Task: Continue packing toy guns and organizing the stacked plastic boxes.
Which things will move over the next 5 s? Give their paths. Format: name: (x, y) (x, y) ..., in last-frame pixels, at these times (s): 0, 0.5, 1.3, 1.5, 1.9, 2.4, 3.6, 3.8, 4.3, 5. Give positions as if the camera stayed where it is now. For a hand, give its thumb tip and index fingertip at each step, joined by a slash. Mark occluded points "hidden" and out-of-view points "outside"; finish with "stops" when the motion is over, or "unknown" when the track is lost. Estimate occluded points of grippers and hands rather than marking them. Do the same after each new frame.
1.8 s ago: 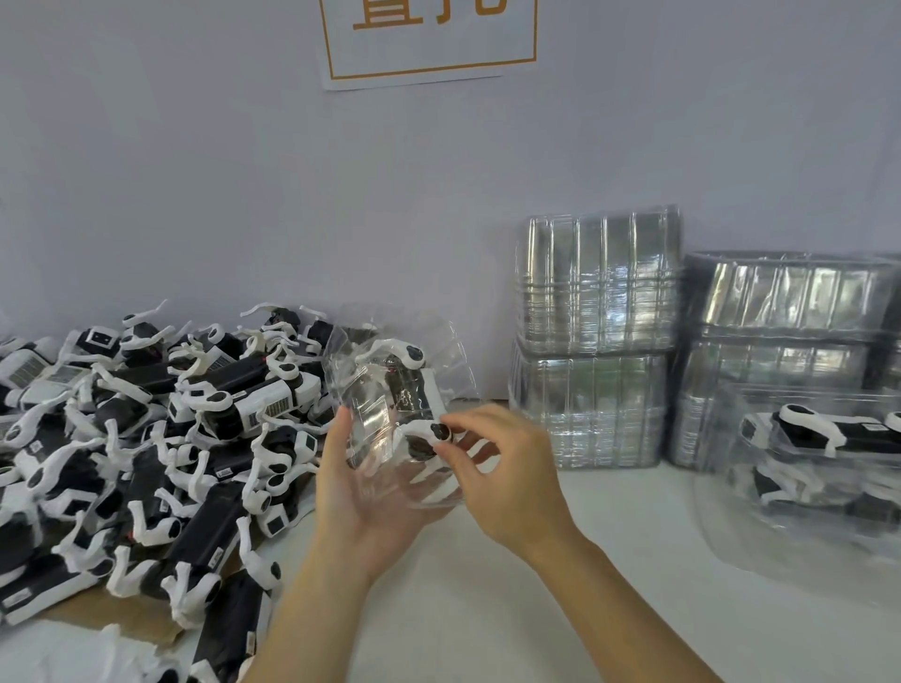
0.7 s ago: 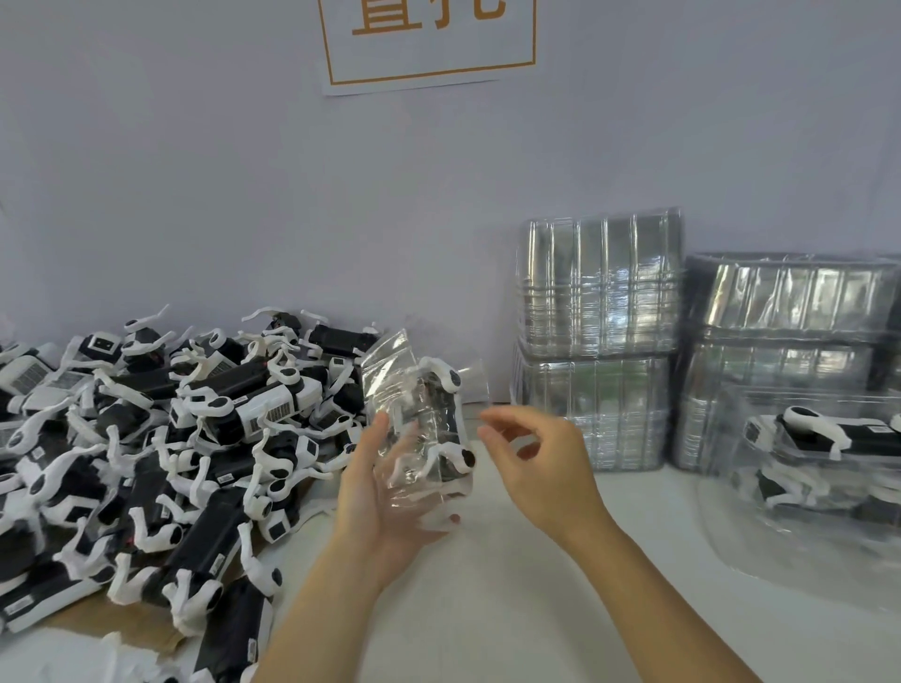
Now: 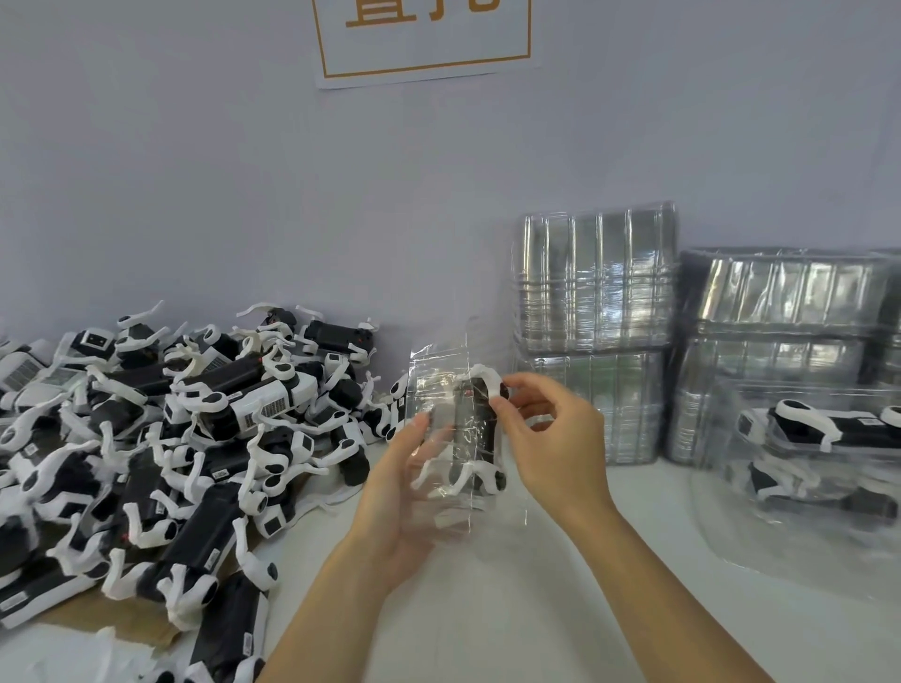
clear plastic tray with black-and-white toy: (465, 430) (457, 426) (403, 403) (424, 406) (494, 437) (518, 434) (771, 288) outside outside outside
left hand: (434, 418)/(464, 428) (424, 409)/(457, 423) (375, 400)/(413, 413) (417, 397)/(431, 396) (520, 494)/(479, 408) (550, 457)/(478, 371) (694, 260)/(683, 275) (851, 202)/(852, 236) outside outside
right hand: (495, 396)/(497, 384) (490, 397)/(492, 377) (454, 444)/(444, 437) (501, 412)/(484, 408) (550, 364)/(548, 377) (548, 398)/(561, 385) outside outside outside outside

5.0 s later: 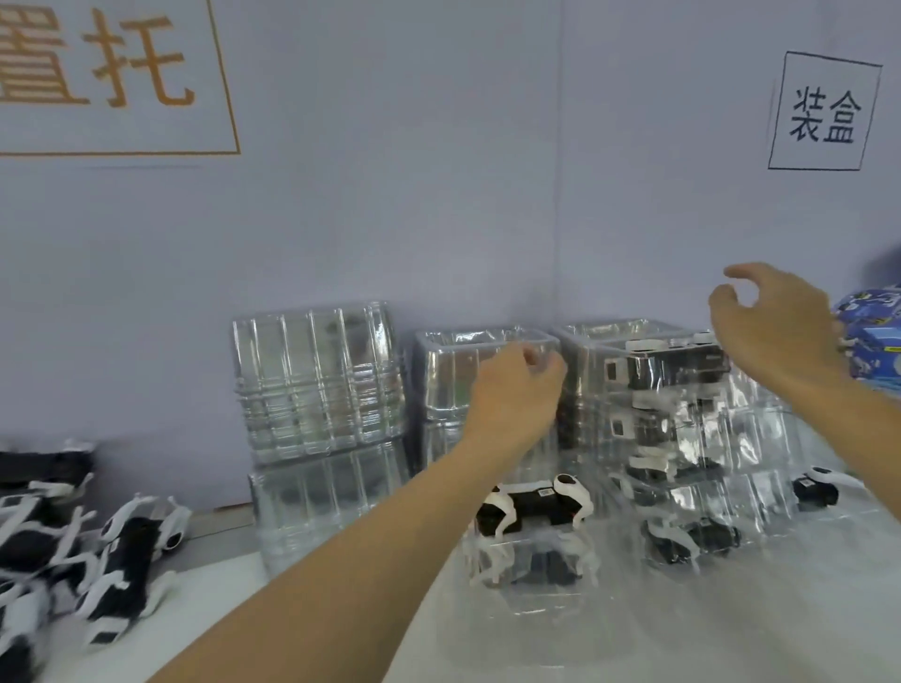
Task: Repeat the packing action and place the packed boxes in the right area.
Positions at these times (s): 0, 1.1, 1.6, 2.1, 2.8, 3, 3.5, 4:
left hand: (561, 348)/(555, 366) (314, 336)/(257, 295) (303, 381)/(264, 372) (301, 371)/(271, 358) (299, 377)/(274, 382) stops
right hand: (720, 287)/(720, 274) (318, 328)/(315, 305) (306, 321)/(307, 314) (285, 327)/(296, 320) (318, 280)/(298, 286) (243, 323)/(271, 305) (252, 330)/(259, 332) (248, 305)/(260, 310)

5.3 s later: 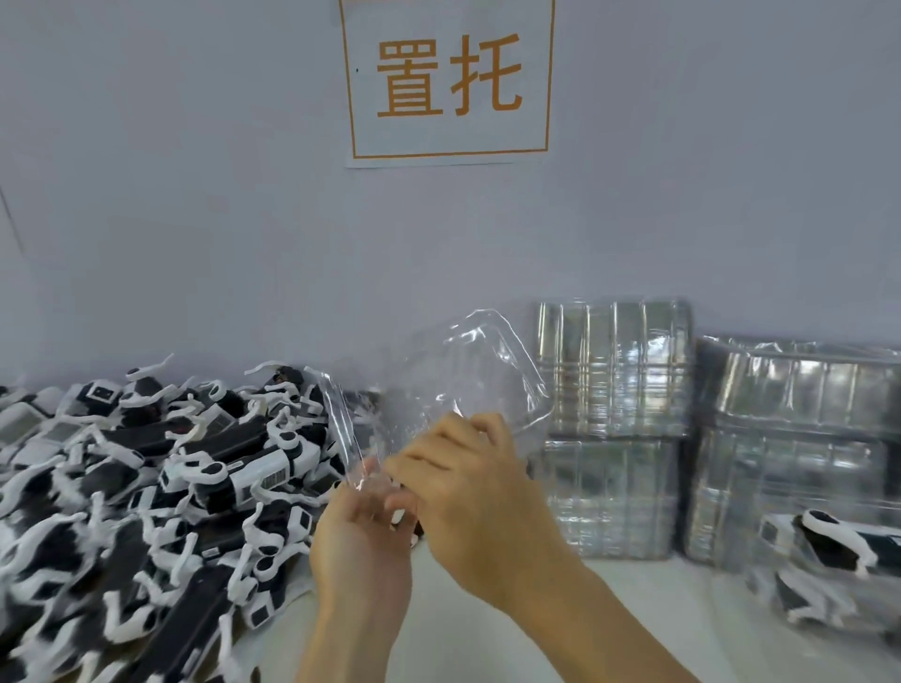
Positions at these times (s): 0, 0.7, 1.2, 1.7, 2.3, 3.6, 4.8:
clear plastic tray: (436, 401) (498, 508) (497, 632) (531, 629) stops
black-and-white robot dog toy: (411, 469) (411, 469) (411, 469) (414, 475) (432, 413) (525, 469) (531, 574)
left hand: (376, 476)/(381, 468) (446, 504)/(440, 510) (447, 538)/(425, 554) (418, 513)/(422, 497) (416, 396)/(437, 409) (486, 488)/(497, 440) (466, 544)/(472, 529)
right hand: (395, 484)/(387, 487) (434, 570)/(426, 551) (523, 594)/(514, 607) (549, 537)/(534, 543) (566, 509)/(542, 491) (531, 492)/(529, 445) (536, 585)/(533, 568)

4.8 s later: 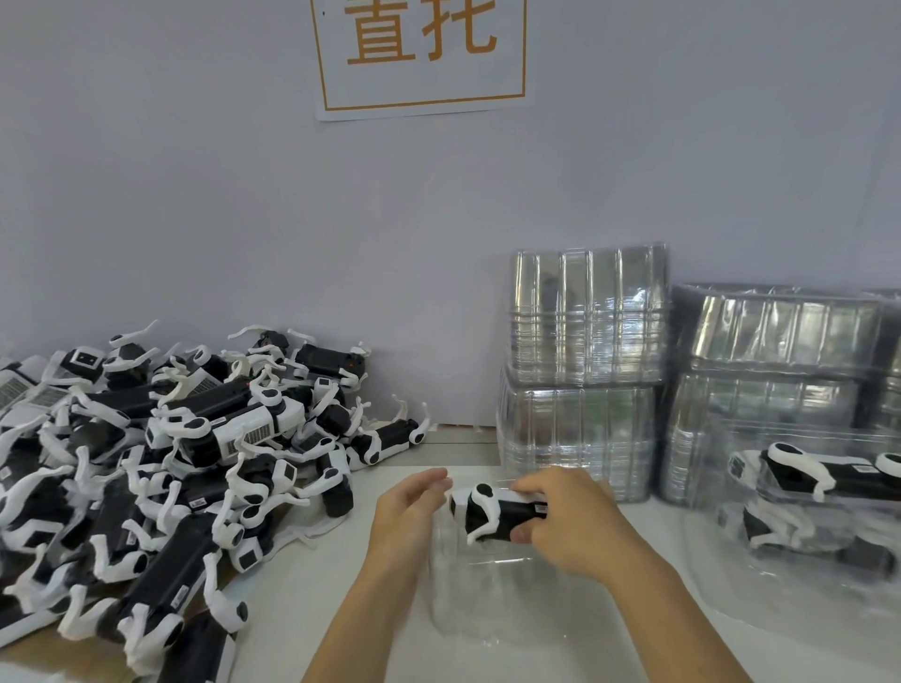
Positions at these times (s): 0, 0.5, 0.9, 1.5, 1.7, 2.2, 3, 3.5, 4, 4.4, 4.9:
left hand: (446, 489)/(452, 475) (456, 482)/(463, 483) (454, 487)/(460, 483) (443, 515)/(456, 482) (445, 516)/(456, 481) (484, 516)/(485, 492) (489, 530)/(480, 502) (491, 523)/(482, 501) (494, 521)/(485, 497) (494, 524)/(483, 501) (464, 482)/(462, 468)
right hand: (512, 524)/(510, 509) (505, 514)/(497, 485) (504, 522)/(491, 481) (499, 525)/(490, 481) (499, 529)/(490, 482) (504, 526)/(495, 481) (550, 500)/(542, 476) (555, 499)/(548, 484) (547, 506)/(549, 500) (553, 504)/(547, 499) (479, 485)/(464, 477)

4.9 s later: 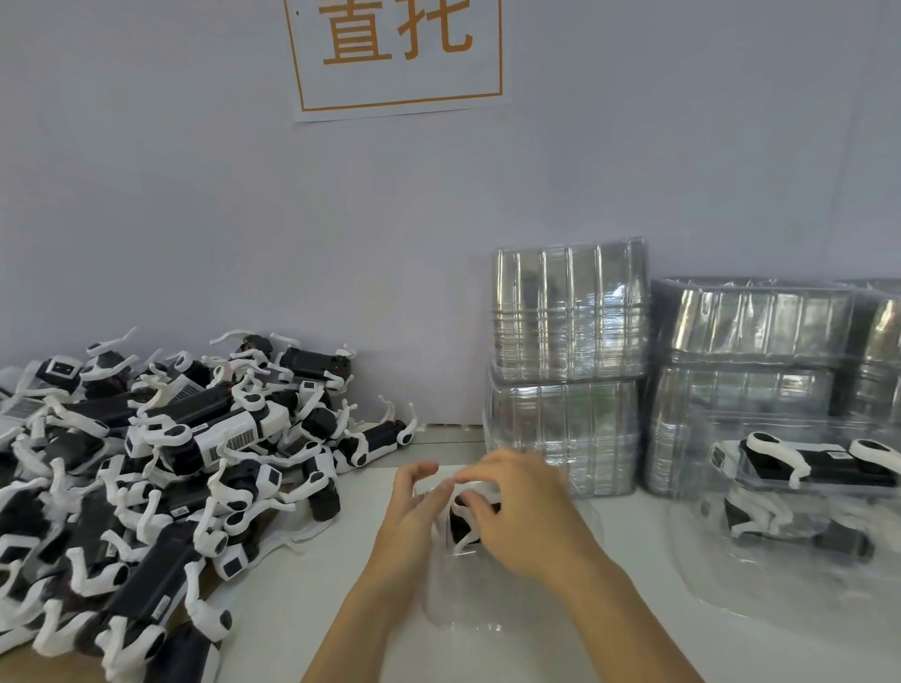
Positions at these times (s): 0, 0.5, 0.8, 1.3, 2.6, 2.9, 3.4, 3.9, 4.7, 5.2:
clear plastic tray: (507, 549) (507, 549) (508, 548) (509, 548) (504, 543) (504, 543) (504, 543) (504, 543) (493, 535) (500, 526)
left hand: (449, 481)/(448, 467) (437, 481)/(437, 466) (441, 483)/(441, 466) (439, 493)/(442, 468) (464, 491)/(483, 462) (470, 501)/(476, 482) (470, 498)/(472, 479) (473, 497)/(471, 474) (430, 485)/(431, 496) (434, 490)/(414, 477)
right hand: (464, 484)/(450, 477) (469, 505)/(447, 511) (523, 483)/(503, 468) (535, 489)/(519, 484) (535, 496)/(505, 489) (466, 518)/(499, 467) (497, 520)/(502, 459) (516, 496)/(516, 453) (527, 465)/(538, 452) (537, 458)/(537, 468)

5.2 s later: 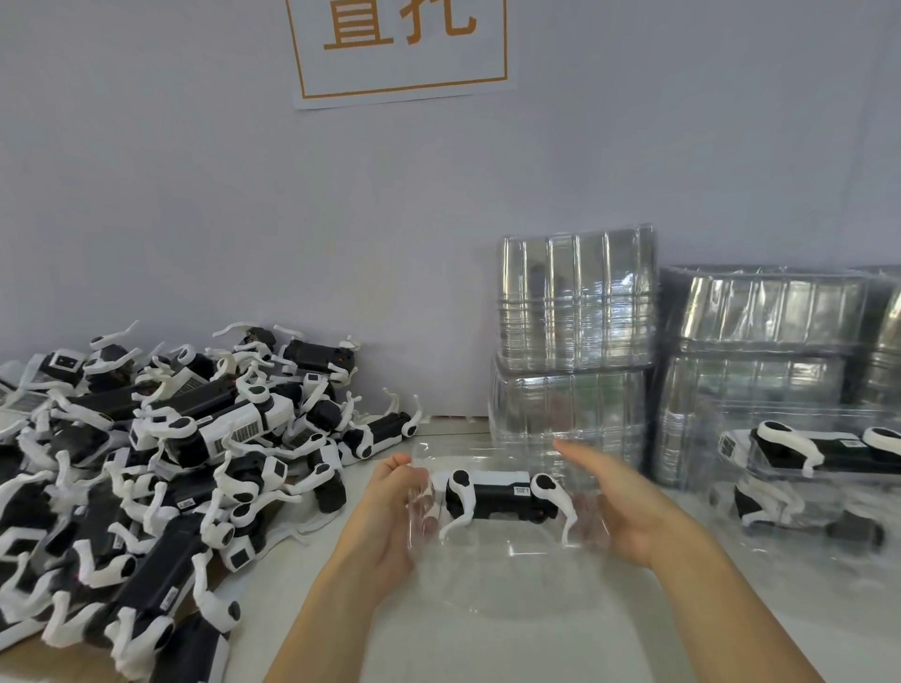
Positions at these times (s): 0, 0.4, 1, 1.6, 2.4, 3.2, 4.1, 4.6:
clear plastic tray: (507, 517) (511, 522) (511, 524) (505, 512) (489, 461) (371, 431) (393, 440) (403, 432)
black-and-white robot dog toy: (503, 499) (506, 501) (506, 502) (497, 495) (481, 454) (380, 412) (409, 426) (419, 417)
left hand: (441, 480)/(421, 468) (432, 477)/(426, 476) (545, 558)/(524, 471) (508, 574)/(514, 461) (510, 513)/(495, 424) (328, 425)/(384, 429) (365, 430)/(412, 432) (371, 424)/(413, 424)
right hand: (544, 448)/(544, 459) (549, 444)/(558, 463) (550, 441)/(550, 485) (536, 426)/(518, 444) (579, 425)/(552, 427) (462, 473)/(433, 465) (445, 470)/(434, 450) (461, 441)/(456, 418)

